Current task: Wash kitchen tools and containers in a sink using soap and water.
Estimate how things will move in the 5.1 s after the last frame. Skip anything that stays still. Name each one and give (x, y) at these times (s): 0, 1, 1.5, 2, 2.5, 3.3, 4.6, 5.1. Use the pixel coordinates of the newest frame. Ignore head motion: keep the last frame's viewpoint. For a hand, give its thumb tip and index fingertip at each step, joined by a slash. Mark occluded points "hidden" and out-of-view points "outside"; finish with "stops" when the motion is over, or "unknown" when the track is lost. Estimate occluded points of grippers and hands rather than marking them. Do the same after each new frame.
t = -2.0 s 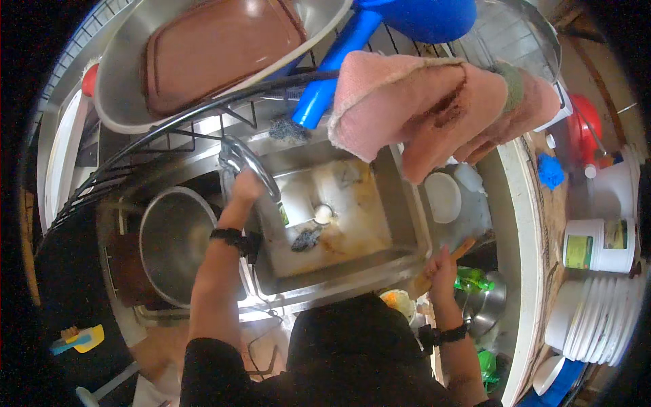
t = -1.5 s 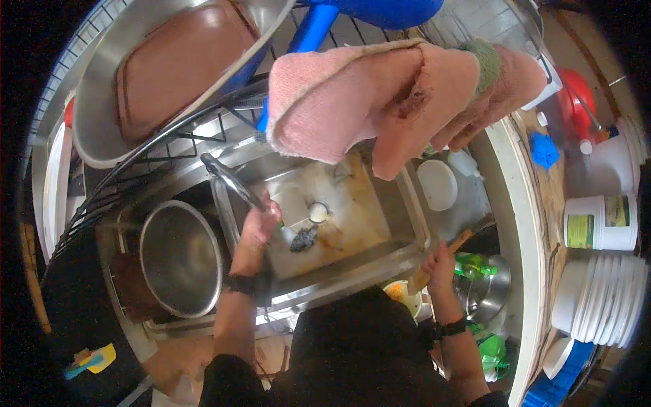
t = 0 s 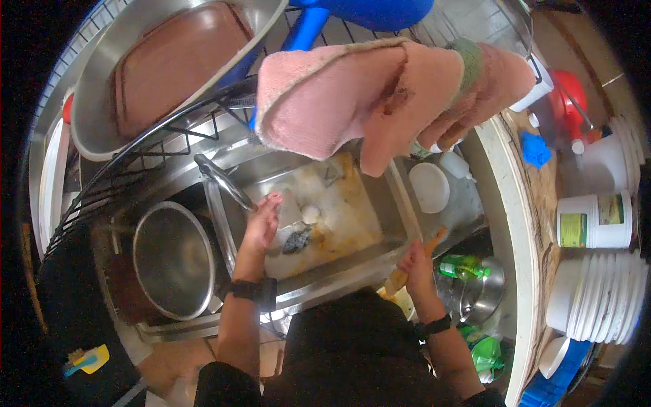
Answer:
yellow pastry brush: (412, 266) (268, 197) (258, 197) (256, 203) (251, 225) (262, 211) (274, 212) (261, 216)
left hand: (276, 201)/(273, 194) (263, 216)/(255, 207) (261, 212)/(266, 201) (260, 216)/(254, 204) (263, 226)/(261, 224) (279, 224)/(285, 226) (249, 220)/(258, 200) (238, 233)/(235, 214)
right hand: (419, 239)/(415, 255) (260, 212)/(253, 205) (259, 196)/(259, 196) (260, 200)/(257, 205) (247, 199)/(258, 207) (251, 212)/(245, 209) (263, 196)/(270, 215) (267, 196)/(254, 203)

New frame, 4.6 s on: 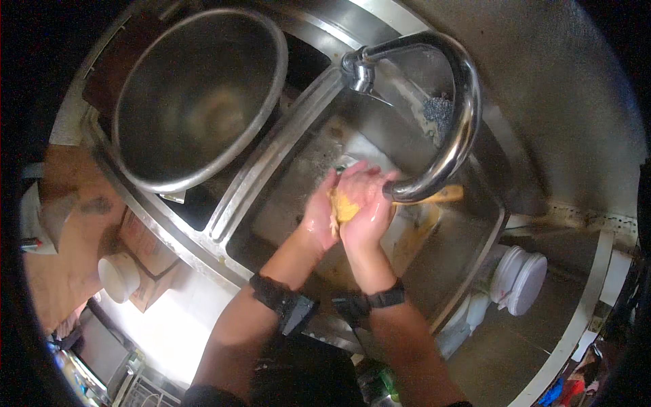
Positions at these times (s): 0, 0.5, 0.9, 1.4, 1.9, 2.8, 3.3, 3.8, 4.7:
yellow pastry brush: (371, 200) (352, 183) (319, 167) (317, 173) (347, 191) (350, 187) (366, 189) (361, 182) (365, 197)
left hand: (330, 165)/(366, 162) (315, 171)/(331, 143) (289, 153)/(293, 128) (274, 158)/(287, 136) (270, 166)/(305, 158) (344, 168)/(349, 179) (342, 165)/(361, 169) (339, 150)/(342, 154) (350, 174)/(360, 167)
right hand: (393, 178)/(368, 200) (381, 173)/(354, 157) (361, 152)/(334, 140) (337, 158)/(308, 150) (428, 183)/(414, 177) (367, 153)/(362, 179) (429, 165)/(415, 168) (434, 172)/(419, 157) (428, 213)/(418, 232)

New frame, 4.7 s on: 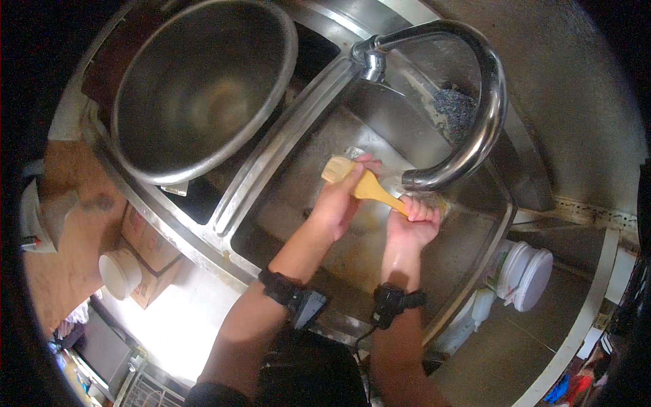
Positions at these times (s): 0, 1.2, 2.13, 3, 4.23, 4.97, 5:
yellow pastry brush: (374, 189) (399, 195) (388, 186) hidden (329, 263) hidden hidden
left hand: (360, 164)/(370, 158) (358, 148)/(383, 156) (341, 159)/(360, 159) (286, 262)/(295, 246) (276, 270)/(299, 219) unknown
right hand: (437, 207)/(428, 225) (485, 227)/(461, 242) (431, 186)/(413, 195) (434, 270)/(429, 278) (369, 376)/(370, 352) (268, 243)/(255, 226) (274, 244)/(262, 228)

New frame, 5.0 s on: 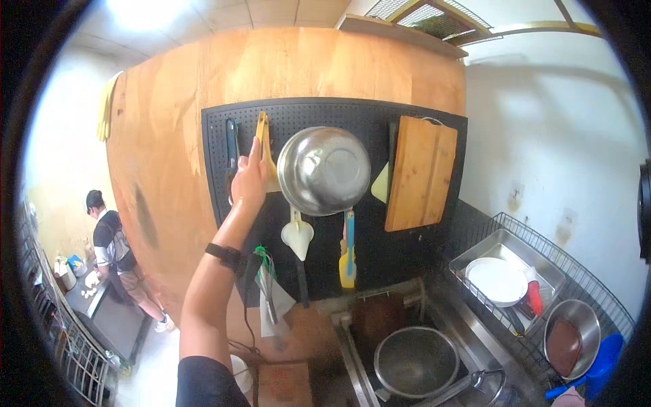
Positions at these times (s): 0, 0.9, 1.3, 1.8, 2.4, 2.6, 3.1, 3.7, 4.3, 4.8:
yellow pastry brush: (259, 150) (262, 150) (275, 161) hidden hidden hidden hidden hidden hidden hidden
left hand: (262, 163)/(254, 141) (266, 156)/(257, 138) (309, 280)/(313, 274) outside outside outside outside outside outside outside

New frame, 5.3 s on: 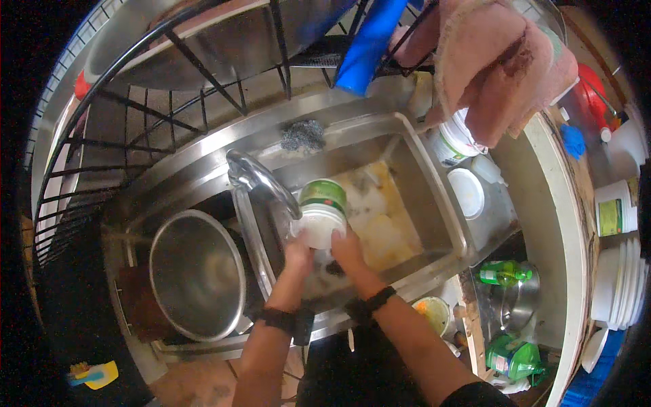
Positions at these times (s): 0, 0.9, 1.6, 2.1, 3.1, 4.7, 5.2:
white plastic tub with green label: (321, 213) (307, 223) (286, 216) (333, 202) (413, 138) hidden hidden
left hand: (304, 230)/(306, 226) (267, 228)/(275, 221) (270, 302)/(278, 296) (240, 341)/(244, 331) (254, 321)/(258, 315) (284, 301)/(290, 288) (306, 293)/(308, 286)
right hand: (335, 234)/(340, 226) (327, 231)/(326, 233) (300, 217)/(298, 215) (353, 214)/(343, 186) (444, 175)/(444, 140) unknown

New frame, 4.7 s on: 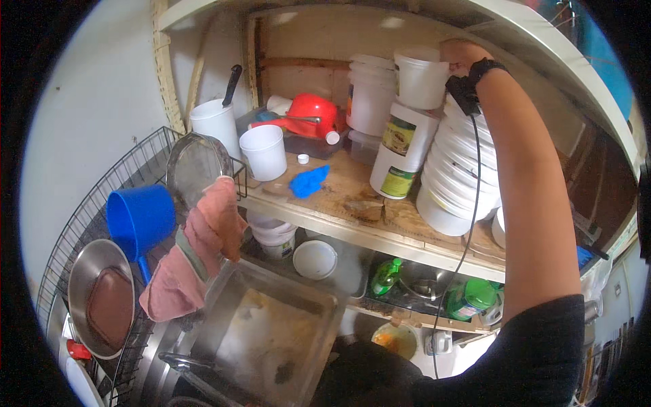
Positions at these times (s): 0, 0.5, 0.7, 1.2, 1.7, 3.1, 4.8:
pale yellow plastic dough scraper: hidden hidden hidden hidden (287, 335) (225, 367) (359, 298)
left hand: outside/(250, 404) (257, 400)/(258, 396) (260, 394)/(261, 391) (210, 365)/(214, 358) (260, 396)/(264, 391) (226, 373)/(224, 370) (351, 307)/(351, 303)
right hand: (443, 60)/(450, 63) (513, 108)/(509, 103) (536, 118)/(531, 114) (314, 342)/(317, 338) (292, 340)/(277, 321) (253, 342)/(254, 339) (376, 286)/(375, 293)

